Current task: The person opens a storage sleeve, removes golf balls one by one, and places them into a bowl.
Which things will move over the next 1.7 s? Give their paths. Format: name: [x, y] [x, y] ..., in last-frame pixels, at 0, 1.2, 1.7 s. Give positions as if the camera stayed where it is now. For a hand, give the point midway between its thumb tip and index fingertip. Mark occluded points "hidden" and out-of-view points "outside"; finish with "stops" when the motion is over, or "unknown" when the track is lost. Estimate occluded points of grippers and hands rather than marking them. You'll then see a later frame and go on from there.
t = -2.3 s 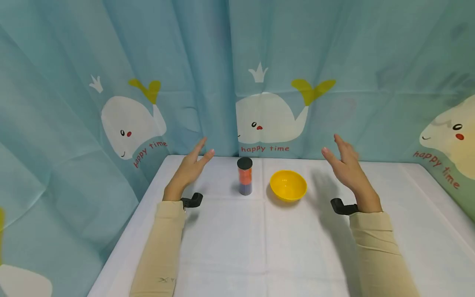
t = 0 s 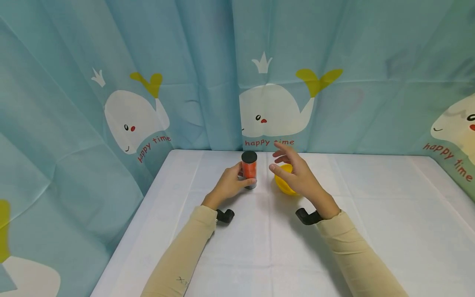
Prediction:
clear plastic storage sleeve: [249, 172] [259, 172] [261, 171]
black round cap: [249, 157] [272, 166] [277, 164]
orange golf ball: [249, 167] [263, 169] [267, 168]
right hand: [272, 155] [267, 165] [272, 163]

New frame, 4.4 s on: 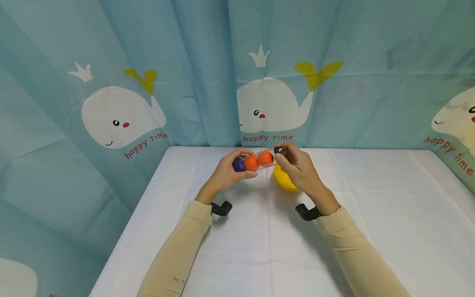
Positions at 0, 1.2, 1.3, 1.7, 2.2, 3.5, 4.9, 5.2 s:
clear plastic storage sleeve: [255, 162] [242, 155] [242, 155] [240, 154] [238, 152] [239, 154] [253, 160] [257, 158]
black round cap: [278, 153] [267, 166] [264, 168] [261, 172] [253, 177] [251, 195] stops
orange golf ball: [265, 158] [252, 151] [251, 150] [249, 149] [248, 148] [248, 150] [264, 159] [269, 157]
orange golf ball: [252, 163] [239, 157] [238, 157] [236, 155] [234, 155] [235, 156] [249, 161] [254, 159]
blue golf ball: [239, 165] [228, 161] [227, 160] [225, 159] [223, 158] [224, 159] [237, 163] [242, 160]
left hand: [255, 165] [243, 158] [242, 158] [240, 156] [238, 155] [239, 156] [253, 163] [257, 160]
right hand: [275, 153] [265, 168] [264, 169] [261, 174] [254, 180] [254, 196] [281, 159] [282, 157]

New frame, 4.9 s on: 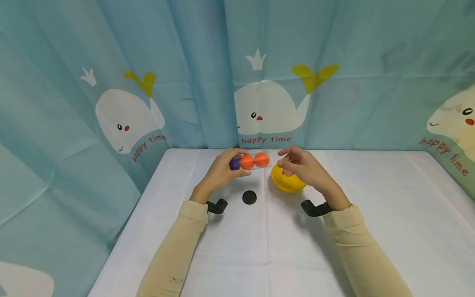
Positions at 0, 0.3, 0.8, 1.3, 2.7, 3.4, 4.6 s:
orange golf ball: [261, 160] [266, 159] [268, 161] [266, 164] [274, 163] [281, 165] [286, 162]
orange golf ball: [246, 163] [251, 160] [252, 161] [250, 163] [258, 162] stops
blue golf ball: [235, 164] [239, 161] [240, 161] [239, 163] [243, 161] stops

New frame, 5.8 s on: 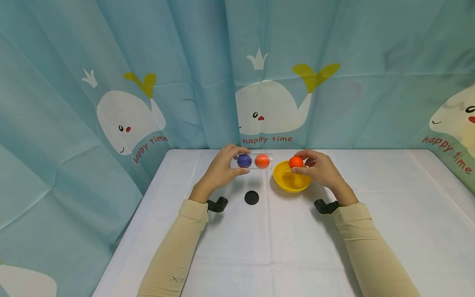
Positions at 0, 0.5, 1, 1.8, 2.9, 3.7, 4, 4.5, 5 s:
orange golf ball: [296, 163] [296, 167] [293, 172] [289, 178] stops
orange golf ball: [262, 161] [262, 161] [262, 161] [263, 162] [265, 162] [274, 163] [280, 164] stops
blue golf ball: [244, 161] [245, 161] [245, 161] [245, 162] [247, 162] [260, 163] [263, 162] [265, 161] [260, 160]
right hand: [294, 164] [294, 167] [291, 172] [291, 176] [281, 162] [275, 166] [276, 166] [279, 166] [281, 165]

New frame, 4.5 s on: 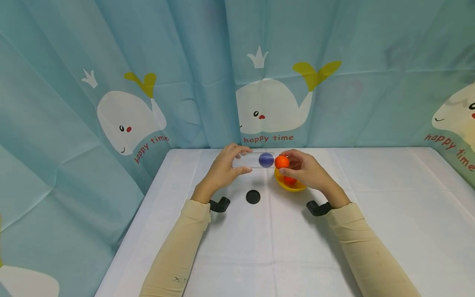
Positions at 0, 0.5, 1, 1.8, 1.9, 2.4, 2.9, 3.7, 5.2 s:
orange golf ball: [282, 163] [284, 162] [289, 162] [298, 161] [299, 161] [303, 161] [304, 165] [299, 180] [299, 180]
right hand: [280, 165] [282, 164] [287, 164] [296, 163] [298, 162] [303, 163] [304, 166] [306, 167] [283, 164]

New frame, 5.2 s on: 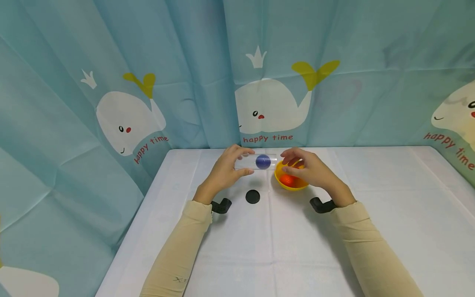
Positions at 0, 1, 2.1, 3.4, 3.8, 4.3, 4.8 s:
blue golf ball: [263, 162] [278, 162] [290, 157] [295, 158] [295, 161] [293, 165] [290, 166]
right hand: [282, 163] [277, 165] [289, 160] [295, 161] [295, 163] stops

